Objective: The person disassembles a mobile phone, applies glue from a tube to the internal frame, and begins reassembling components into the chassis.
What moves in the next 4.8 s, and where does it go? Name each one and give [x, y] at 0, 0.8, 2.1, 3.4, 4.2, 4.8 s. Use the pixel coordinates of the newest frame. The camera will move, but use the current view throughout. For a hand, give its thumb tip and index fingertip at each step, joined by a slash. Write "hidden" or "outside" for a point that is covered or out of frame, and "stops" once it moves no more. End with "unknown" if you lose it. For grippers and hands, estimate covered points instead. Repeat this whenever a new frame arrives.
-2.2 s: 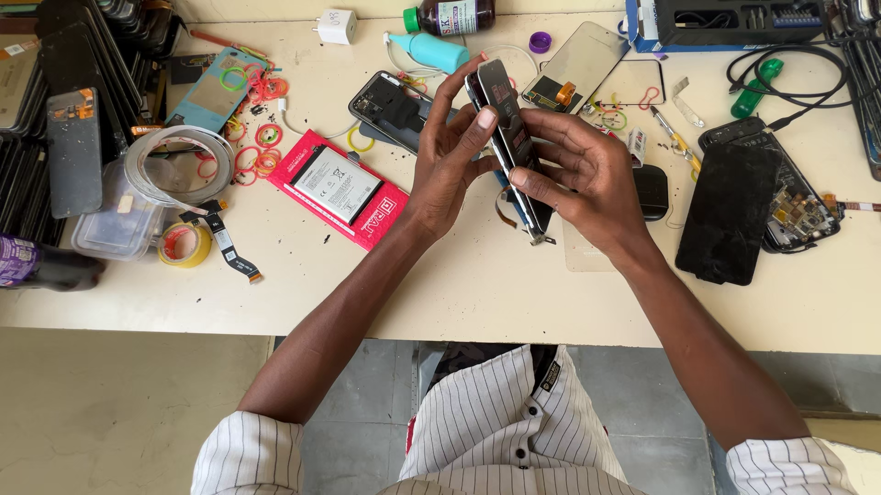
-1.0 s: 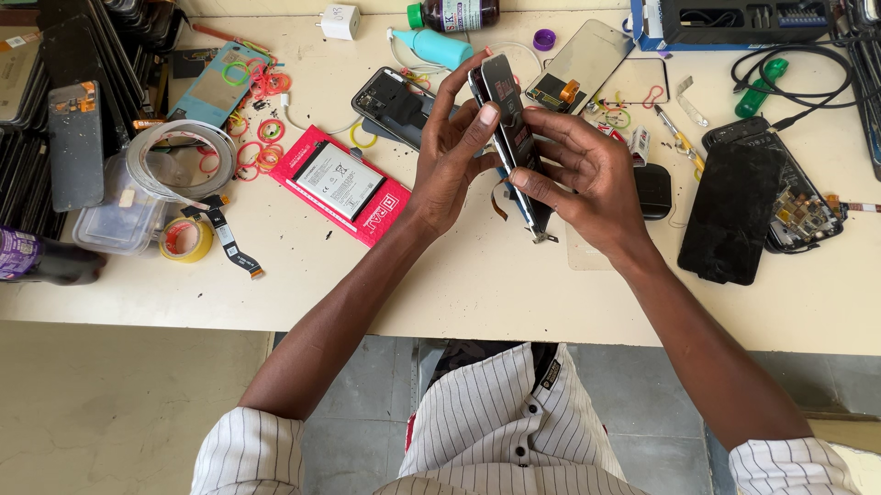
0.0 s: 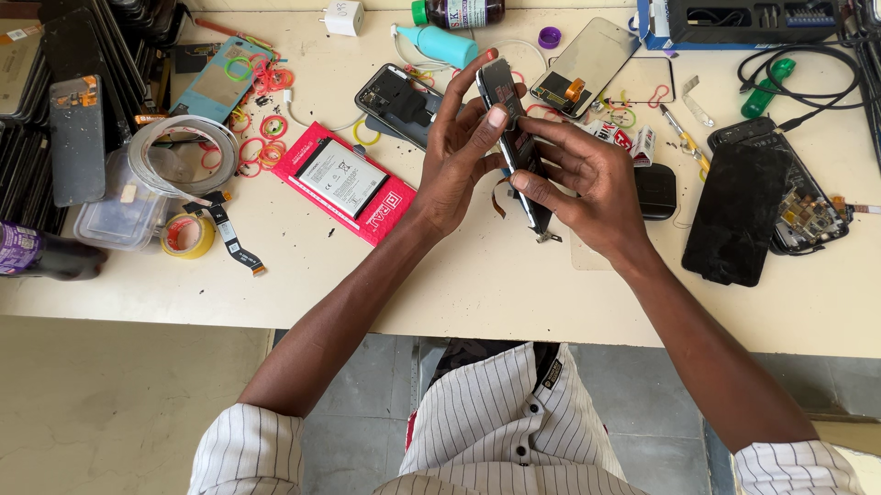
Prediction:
opened smartphone chassis with screen: [515, 146] [515, 144] [557, 180] [576, 167] [558, 170] [563, 165]
left hand: [498, 117]/[485, 59] [471, 103]/[496, 106] [545, 167]/[546, 156] [547, 199]/[550, 155] [536, 197]/[526, 183] [530, 196]/[527, 176]
right hand: [517, 183]/[524, 125] [496, 196]/[532, 123] [589, 116]/[586, 104] [577, 173]/[582, 153] [577, 190]/[578, 183] [569, 176]/[572, 175]

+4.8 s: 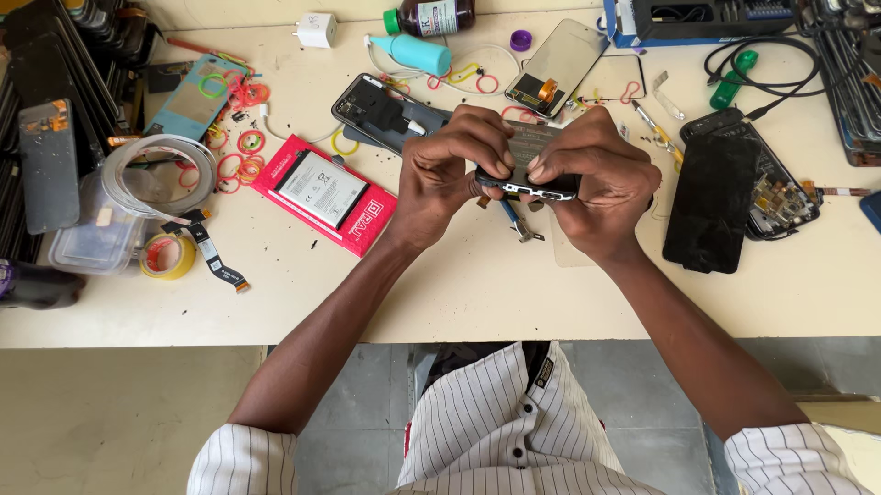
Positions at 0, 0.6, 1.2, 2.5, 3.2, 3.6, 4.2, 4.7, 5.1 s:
opened smartphone chassis with screen: [531, 165] [537, 155] [523, 151] [515, 102] [529, 151] [509, 173] [516, 190] [509, 190] [502, 191]
left hand: [502, 198]/[497, 178] [516, 202]/[515, 168] [490, 155]/[471, 134] [441, 113]/[433, 111] [497, 146]/[501, 138] [487, 126]/[477, 146] [503, 142]/[501, 148] [508, 150]/[501, 151] [506, 149]/[495, 152]
right hand: [539, 175]/[541, 175] [558, 177]/[549, 167] [514, 165]/[538, 141] [557, 136]/[626, 54] [548, 142]/[552, 117] [535, 149]/[533, 130] [538, 136]/[538, 116] [534, 141]/[533, 114] [534, 136]/[539, 126]

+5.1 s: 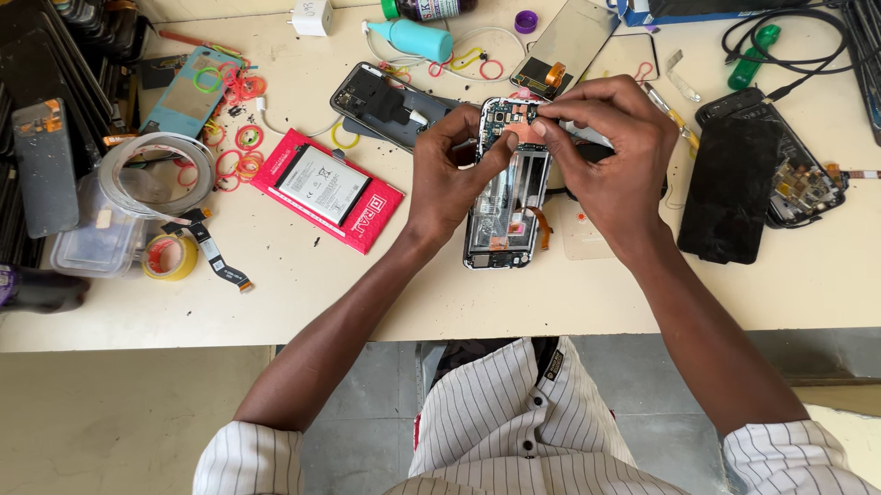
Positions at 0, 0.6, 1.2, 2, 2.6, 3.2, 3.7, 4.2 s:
opened smartphone chassis with screen: [509, 183] [489, 161] [359, 136] [471, 131] [492, 150] [498, 165] [504, 164] [507, 167]
left hand: [514, 139]/[502, 143] [480, 115]/[477, 112] [330, 75]/[337, 88] [447, 77]/[449, 86] [479, 105]/[480, 102] [487, 115]/[487, 114] [498, 119]/[495, 118] [503, 126]/[495, 108]
right hand: [543, 125]/[548, 114] [559, 115]/[568, 112] [456, 122]/[453, 116] [494, 178]/[504, 79] [504, 176]/[506, 150] [521, 132]/[542, 95] [526, 128]/[528, 115] [532, 129]/[530, 114]

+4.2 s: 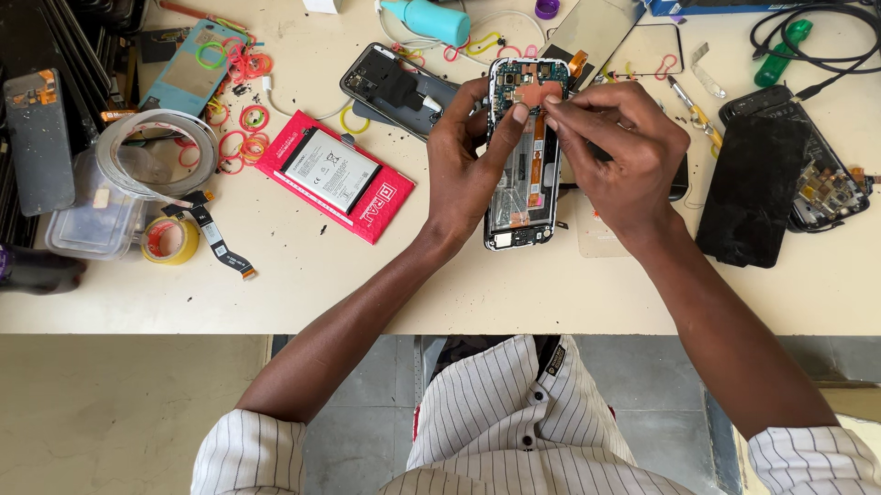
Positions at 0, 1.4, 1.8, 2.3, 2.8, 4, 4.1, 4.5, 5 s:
opened smartphone chassis with screen: [524, 154] [519, 164] [526, 158] [527, 160] [535, 163] [526, 168] [526, 168] [529, 168] [532, 173]
left hand: [523, 109]/[513, 90] [520, 114]/[518, 101] [530, 113]/[532, 103] [545, 134]/[530, 99] [552, 143]/[537, 100] [543, 147]/[535, 118] [546, 147]/[536, 123] [548, 147]/[542, 116] [552, 155]/[549, 117]
right hand: [553, 115]/[553, 98] [571, 144]/[542, 125] [597, 140]/[559, 119] [569, 128]/[564, 109] [566, 126]/[573, 65] [556, 131]/[556, 72] [558, 133]/[558, 72] [558, 135]/[560, 71] [556, 140]/[568, 51]

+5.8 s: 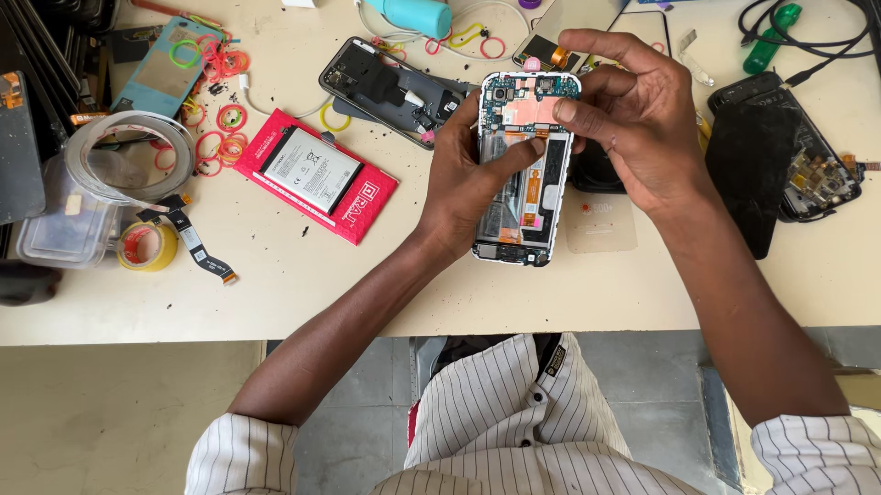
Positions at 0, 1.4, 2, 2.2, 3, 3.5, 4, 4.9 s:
opened smartphone chassis with screen: [524, 168] [514, 127] [493, 126] [491, 123] [502, 131] [498, 131] [502, 131] [477, 120]
left hand: [540, 148]/[529, 109] [460, 94]/[518, 92] [440, 99]/[496, 98] [434, 95]/[494, 95] [461, 107]/[475, 74] [488, 116]/[473, 80] [504, 121]/[467, 82] [511, 138]/[448, 83]
right hand: [557, 114]/[561, 45] [484, 186]/[506, 151] [509, 150]/[518, 153] [543, 121]/[546, 127] [527, 123]/[547, 104] [532, 119]/[545, 126] [539, 121]/[552, 105] [510, 161]/[538, 80]

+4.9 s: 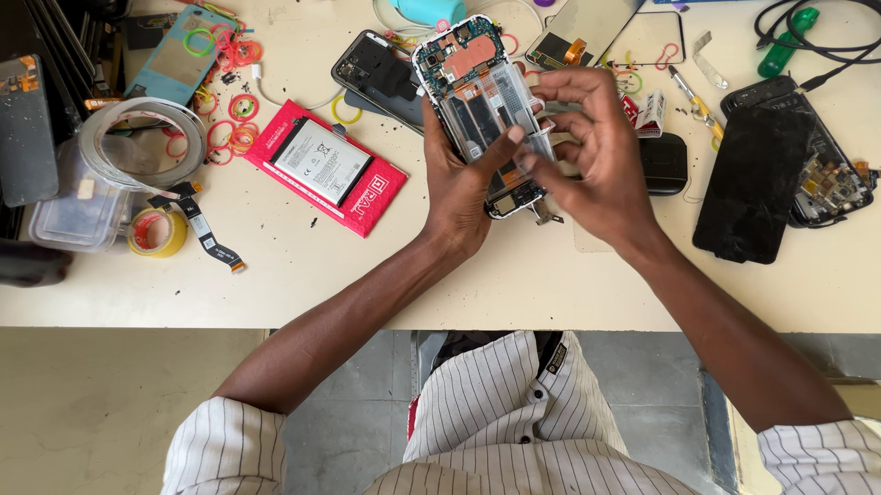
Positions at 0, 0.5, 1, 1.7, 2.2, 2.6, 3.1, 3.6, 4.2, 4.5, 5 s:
opened smartphone chassis with screen: [486, 117] [484, 115] [479, 110] [497, 113] [485, 106] [490, 108] [475, 107] [472, 116] [504, 127] [508, 130] [480, 113]
left hand: [520, 136]/[458, 80] [523, 154]/[470, 89] [523, 144]/[482, 100] [532, 150]/[486, 85] [527, 140]/[486, 89] [532, 139]/[494, 102] [522, 127]/[488, 96] [485, 102]/[472, 80] [497, 113]/[497, 97] [508, 118]/[512, 105] [471, 99]/[469, 81]
right hand: [518, 159]/[548, 78] [539, 134]/[542, 115] [533, 157]/[530, 119] [555, 136]/[557, 131] [547, 146]/[550, 124] [551, 140]/[554, 135] [529, 141]/[545, 107] [537, 125]/[563, 91] [516, 150]/[525, 110] [517, 148]/[526, 107] [523, 146]/[529, 113]

